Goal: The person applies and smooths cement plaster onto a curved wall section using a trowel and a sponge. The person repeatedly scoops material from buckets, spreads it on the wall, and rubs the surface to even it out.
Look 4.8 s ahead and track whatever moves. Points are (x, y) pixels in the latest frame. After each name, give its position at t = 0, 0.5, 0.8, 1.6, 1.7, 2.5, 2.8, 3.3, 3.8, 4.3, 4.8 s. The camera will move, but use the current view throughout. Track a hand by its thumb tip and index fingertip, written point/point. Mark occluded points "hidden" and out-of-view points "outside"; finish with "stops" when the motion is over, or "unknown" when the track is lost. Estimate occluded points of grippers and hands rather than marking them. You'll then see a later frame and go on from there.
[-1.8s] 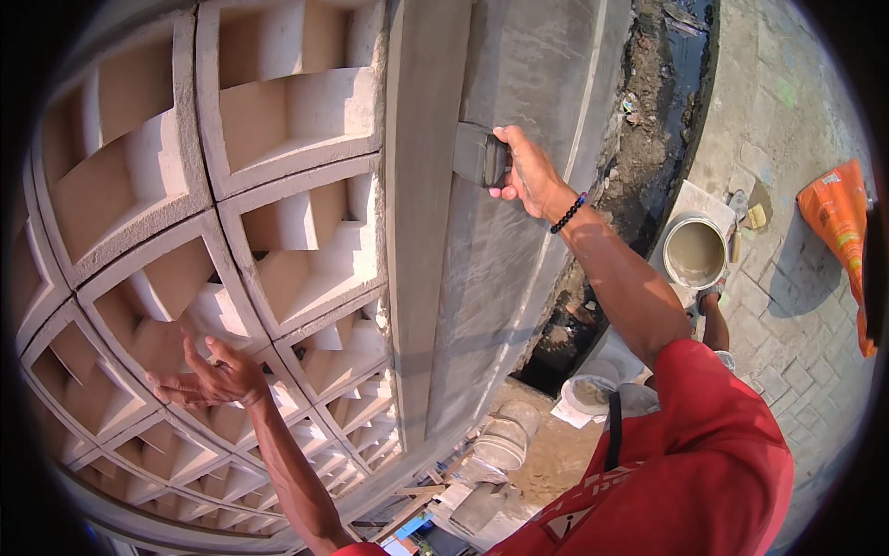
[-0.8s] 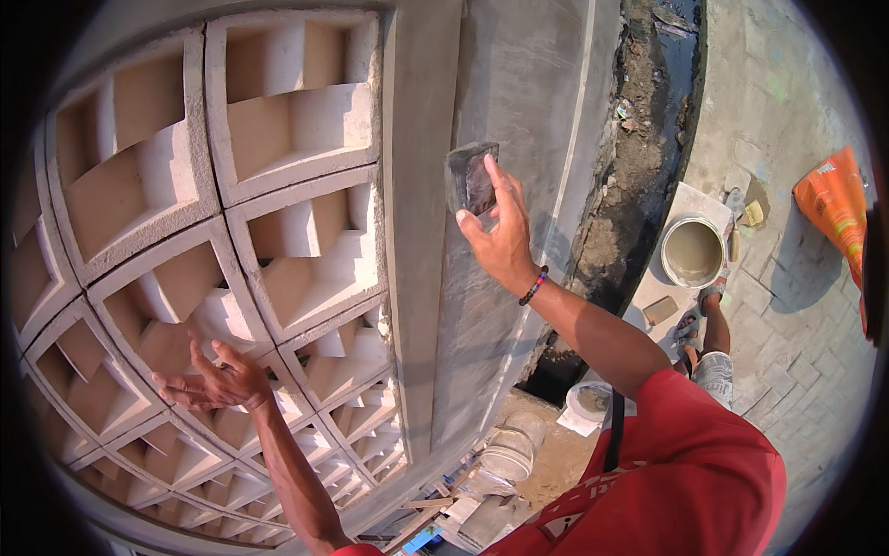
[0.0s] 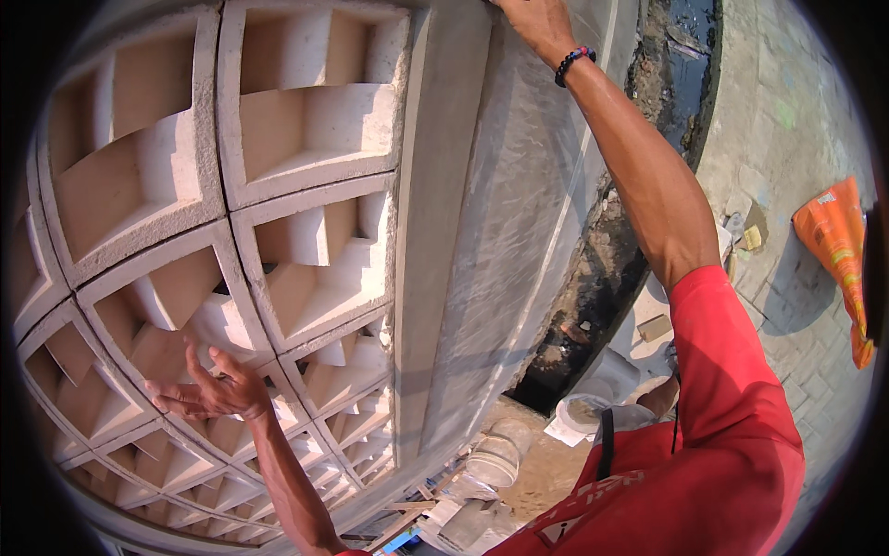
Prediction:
dark gray rectangular sponge block: (554, 147) (601, 201) (691, 277) (687, 264) (687, 267) (543, 12) outside (534, 24) (526, 62) (503, 106) (482, 116)
right hand: (496, 4)/outside (614, 213)/(609, 192) (688, 285)/(700, 266) (682, 275)/(694, 257) (684, 277)/(697, 255) (535, 45)/outside outside (520, 50)/(548, 12) (512, 89)/(540, 46) (493, 140)/(515, 86) (485, 131)/(507, 77)

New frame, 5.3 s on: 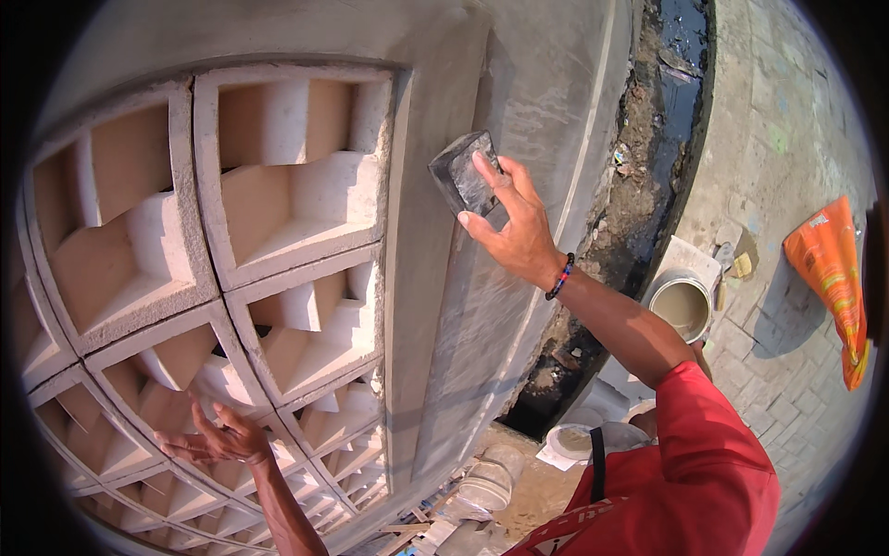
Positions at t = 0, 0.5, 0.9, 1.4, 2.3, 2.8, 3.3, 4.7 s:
dark gray rectangular sponge block: (465, 174) (454, 260) (473, 105) (476, 165) (434, 349) (427, 280) (499, 296) (422, 353)
left hand: (210, 406)/(187, 396) (211, 402)/(187, 392) (209, 401)/(185, 391) (208, 398)/(185, 389) (200, 373)/(172, 366) (192, 353)/(164, 345) (187, 361)/(162, 354) (187, 353)/(158, 345)
right hand: (470, 190)/(486, 128) (455, 283)/(466, 231) (457, 144)/(486, 88) (459, 218)/(491, 156) (428, 366)/(444, 334) (432, 302)/(458, 259) (511, 284)/(492, 283) (416, 367)/(442, 333)

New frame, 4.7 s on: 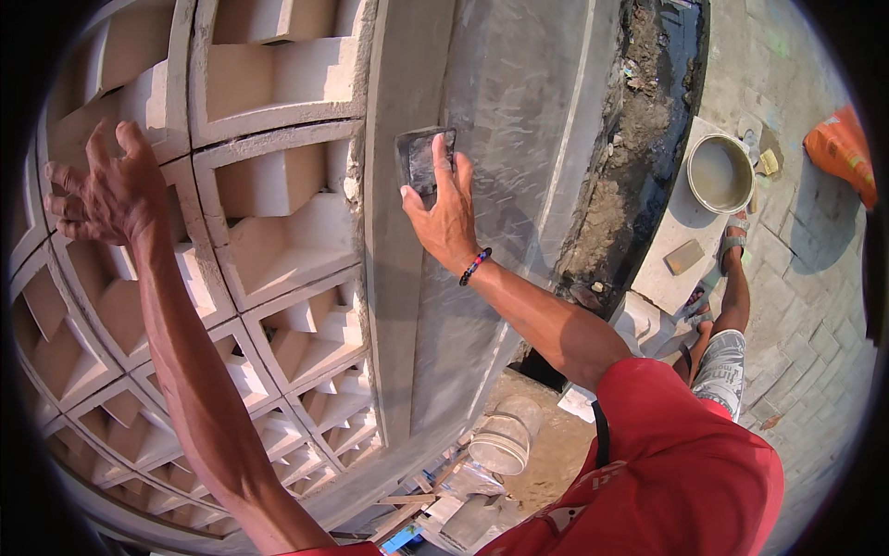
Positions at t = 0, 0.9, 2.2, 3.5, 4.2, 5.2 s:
dark gray rectangular sponge block: (425, 164) (453, 52) (421, 186) (438, 63) (417, 107) (423, 172)
right hand: (417, 188)/(452, 133) (437, 100)/(467, 41) (411, 201)/(426, 147) (414, 129)/(428, 73) (414, 159)/(413, 106) (424, 203)/(415, 159)

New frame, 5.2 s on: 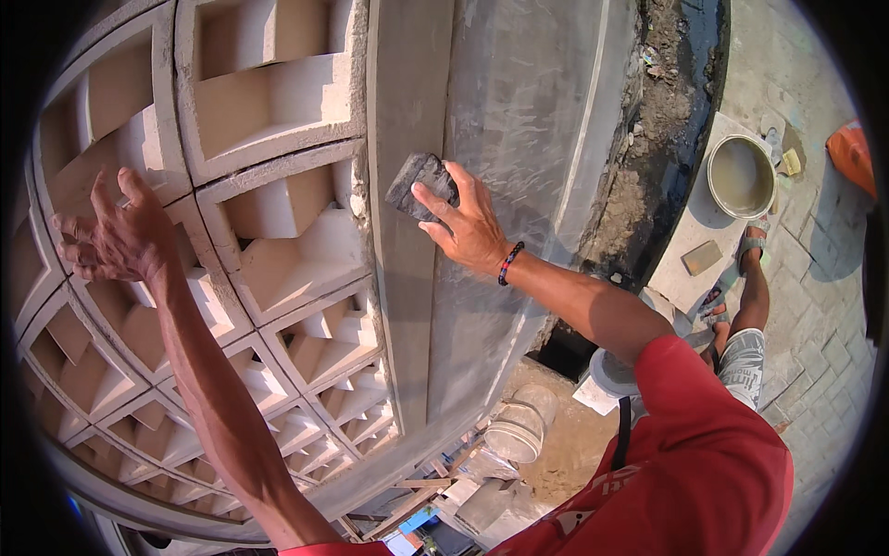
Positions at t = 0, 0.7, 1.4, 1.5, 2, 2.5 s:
dark gray rectangular sponge block: (422, 188) (427, 249) (434, 297) (439, 181) (450, 261) (430, 305)
left hand: (123, 166)/(95, 168) (132, 161)/(104, 161) (135, 142)/(106, 142) (120, 165)/(91, 163) (119, 157)/(89, 157) unknown
right hand: (426, 217)/(413, 177) (429, 264)/(435, 217) (434, 320)/(438, 281) (430, 229)/(445, 170) (446, 294)/(453, 248) (429, 324)/(439, 282)

